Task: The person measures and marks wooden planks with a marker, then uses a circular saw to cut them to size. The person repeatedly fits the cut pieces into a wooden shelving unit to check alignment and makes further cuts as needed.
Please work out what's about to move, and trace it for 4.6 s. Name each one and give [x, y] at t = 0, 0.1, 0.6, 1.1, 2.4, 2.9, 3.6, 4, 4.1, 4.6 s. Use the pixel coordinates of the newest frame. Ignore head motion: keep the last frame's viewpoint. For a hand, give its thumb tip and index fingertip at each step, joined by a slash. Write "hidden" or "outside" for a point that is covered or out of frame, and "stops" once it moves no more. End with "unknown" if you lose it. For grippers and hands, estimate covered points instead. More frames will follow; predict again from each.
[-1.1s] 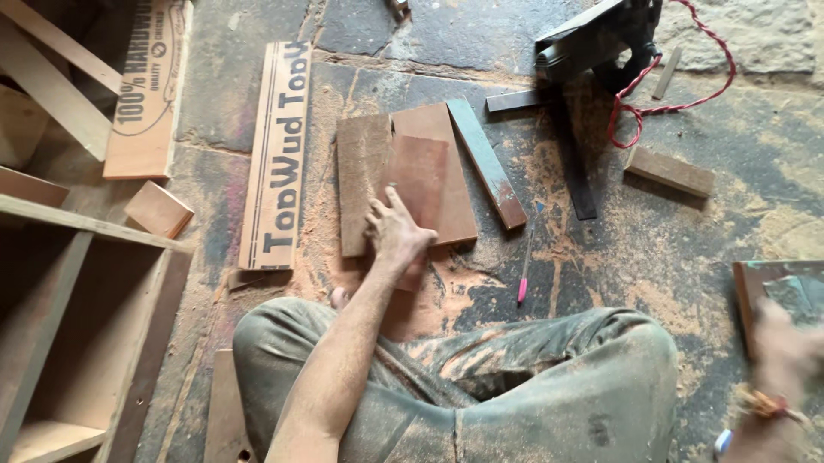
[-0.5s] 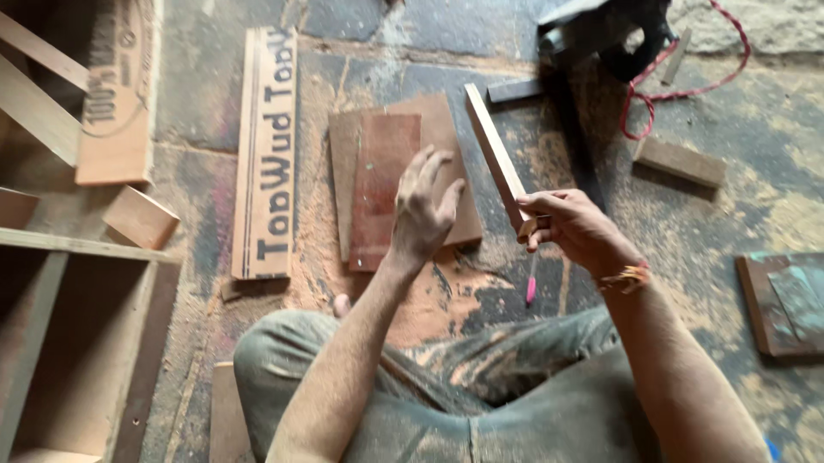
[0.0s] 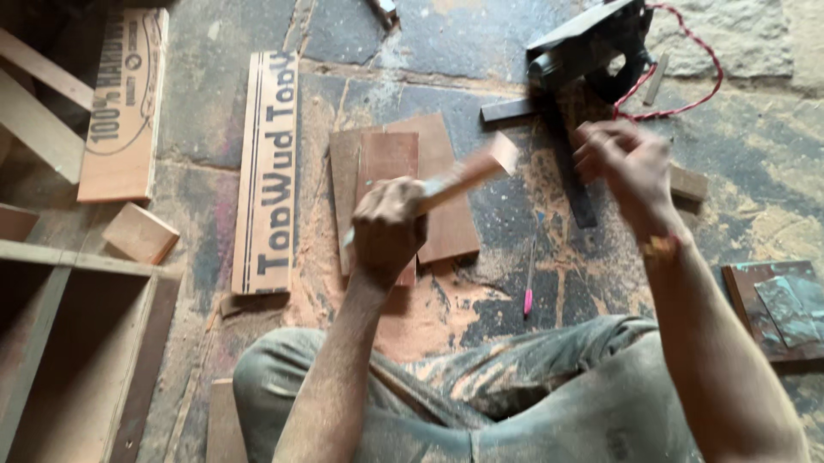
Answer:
long wooden strip with teal face: [435, 190] [417, 180] [401, 189] [401, 179] [479, 182] [486, 181] [495, 180] [498, 181] [499, 181] [471, 205]
circular saw with red cord: [592, 51] [592, 51] [596, 43] [579, 111] [535, 206] [537, 208] [537, 210] [537, 212] [537, 212] [537, 200]
left hand: [422, 191]/[418, 189] [407, 186]/[403, 178] [401, 206]/[388, 185] [405, 184]/[392, 177] [491, 180]/[489, 168] [496, 178]/[492, 171] [505, 178]/[505, 173] [511, 180]/[510, 174] [512, 182]/[511, 175] [503, 199]/[505, 187]
right hand: [588, 133]/[587, 135] [611, 94]/[631, 91] [604, 66]/[633, 69] [598, 144]/[600, 134] [554, 242]/[551, 251] [556, 245]/[551, 250] [555, 243]/[552, 248] [554, 241]/[549, 244] [554, 243]/[548, 245] [559, 230]/[550, 237]

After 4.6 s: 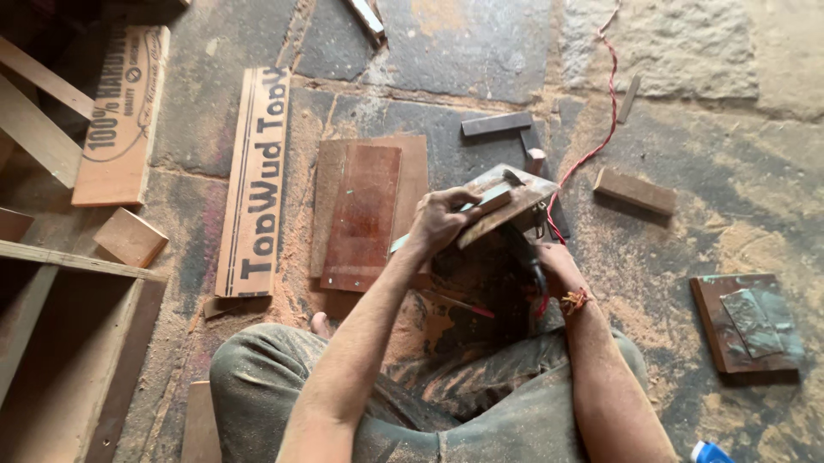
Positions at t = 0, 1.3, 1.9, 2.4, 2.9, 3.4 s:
long wooden strip with teal face: [453, 216] [308, 51] stops
circular saw with red cord: [512, 212] [748, 161] [784, 173] [754, 228] hidden hidden
short wooden offcut: [536, 161] [541, 137] [457, 155] [192, 317] [84, 320] outside
blue tape measure: [712, 454] [712, 454] [712, 454] outside hidden hidden
left hand: [476, 210]/[478, 199] [534, 152]/[535, 124] [460, 168]/[449, 139] [141, 339]/[141, 343] [33, 407]/[59, 394] outside
right hand: [533, 242]/[526, 249] [741, 183]/[745, 181] [758, 175]/[756, 182] [684, 426]/[706, 426] [588, 361]/[610, 339] [462, 278]/[472, 271]

